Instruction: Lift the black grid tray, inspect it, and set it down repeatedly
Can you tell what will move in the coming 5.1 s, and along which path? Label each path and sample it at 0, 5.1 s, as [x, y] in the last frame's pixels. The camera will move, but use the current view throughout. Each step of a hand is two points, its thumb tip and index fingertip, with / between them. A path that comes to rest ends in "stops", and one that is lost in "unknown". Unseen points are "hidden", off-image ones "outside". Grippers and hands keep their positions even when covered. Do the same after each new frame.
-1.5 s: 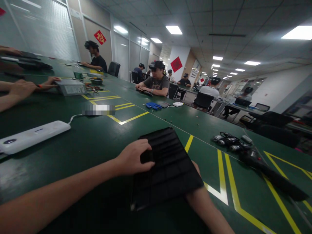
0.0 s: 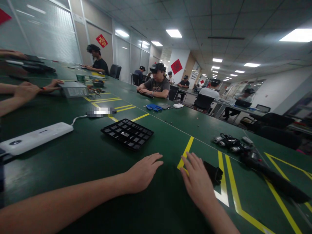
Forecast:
black grid tray: [127, 134] [176, 189]
left hand: [154, 173]/[164, 165] [160, 186]/[162, 169]

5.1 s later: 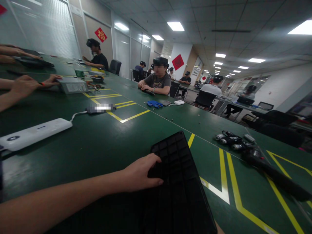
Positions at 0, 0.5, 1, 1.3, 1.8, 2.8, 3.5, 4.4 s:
black grid tray: [176, 187] [133, 127] [121, 128] [122, 128] [122, 128] [122, 128] [152, 142] [175, 187]
black plastic stand post: hidden [217, 164] [221, 171] [221, 171] [221, 171] [218, 170] [189, 164] hidden
left hand: [160, 183]/[162, 166] [131, 128]/[124, 128] [126, 126]/[132, 121] [149, 161]/[162, 157] [167, 222]/[179, 196] [120, 117]/[117, 120] [143, 143]/[143, 136] [160, 173]/[163, 163]

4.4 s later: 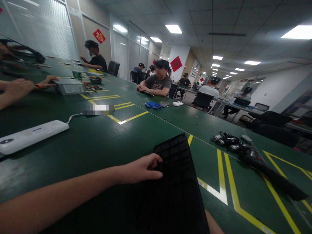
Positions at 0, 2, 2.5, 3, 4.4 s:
black grid tray: [173, 189] [172, 186] [171, 187] [157, 149] [120, 127]
black plastic stand post: hidden hidden hidden [189, 165] [220, 170]
left hand: [158, 175]/[161, 165] [159, 170]/[156, 173] [158, 179]/[161, 164] [147, 150]/[145, 143] [163, 214]/[176, 189]

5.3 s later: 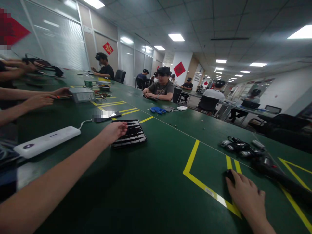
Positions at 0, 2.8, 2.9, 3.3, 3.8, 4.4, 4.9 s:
black grid tray: [129, 133] [184, 193] [184, 193] [183, 192] [166, 159] [123, 132] [124, 133]
black plastic stand post: [232, 179] hidden hidden hidden [198, 172] [237, 181] [240, 184]
left hand: [130, 129]/[131, 129] [167, 177]/[164, 180] [166, 178]/[164, 181] [165, 175]/[165, 168] [153, 157]/[151, 150] [126, 131]/[131, 127] [157, 171]/[166, 161]

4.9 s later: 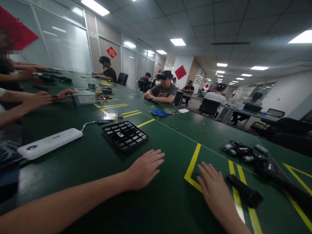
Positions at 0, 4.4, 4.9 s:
black grid tray: [125, 135] [181, 200] [182, 199]
left hand: [157, 175]/[167, 165] [161, 180]/[163, 177] [166, 205]/[167, 180]

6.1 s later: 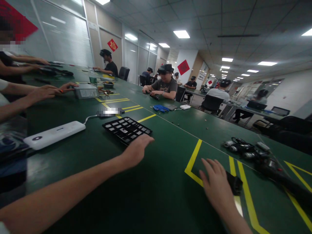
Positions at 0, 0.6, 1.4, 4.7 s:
black grid tray: [127, 131] [127, 131] [127, 131] [185, 195]
black plastic stand post: [231, 182] [231, 182] [218, 176] hidden
left hand: [141, 146]/[152, 141] [170, 217]/[183, 206] [143, 137]/[145, 138] [165, 173]/[164, 168]
right hand: [202, 172]/[202, 161] [212, 172]/[215, 163] [216, 174]/[218, 167] unknown

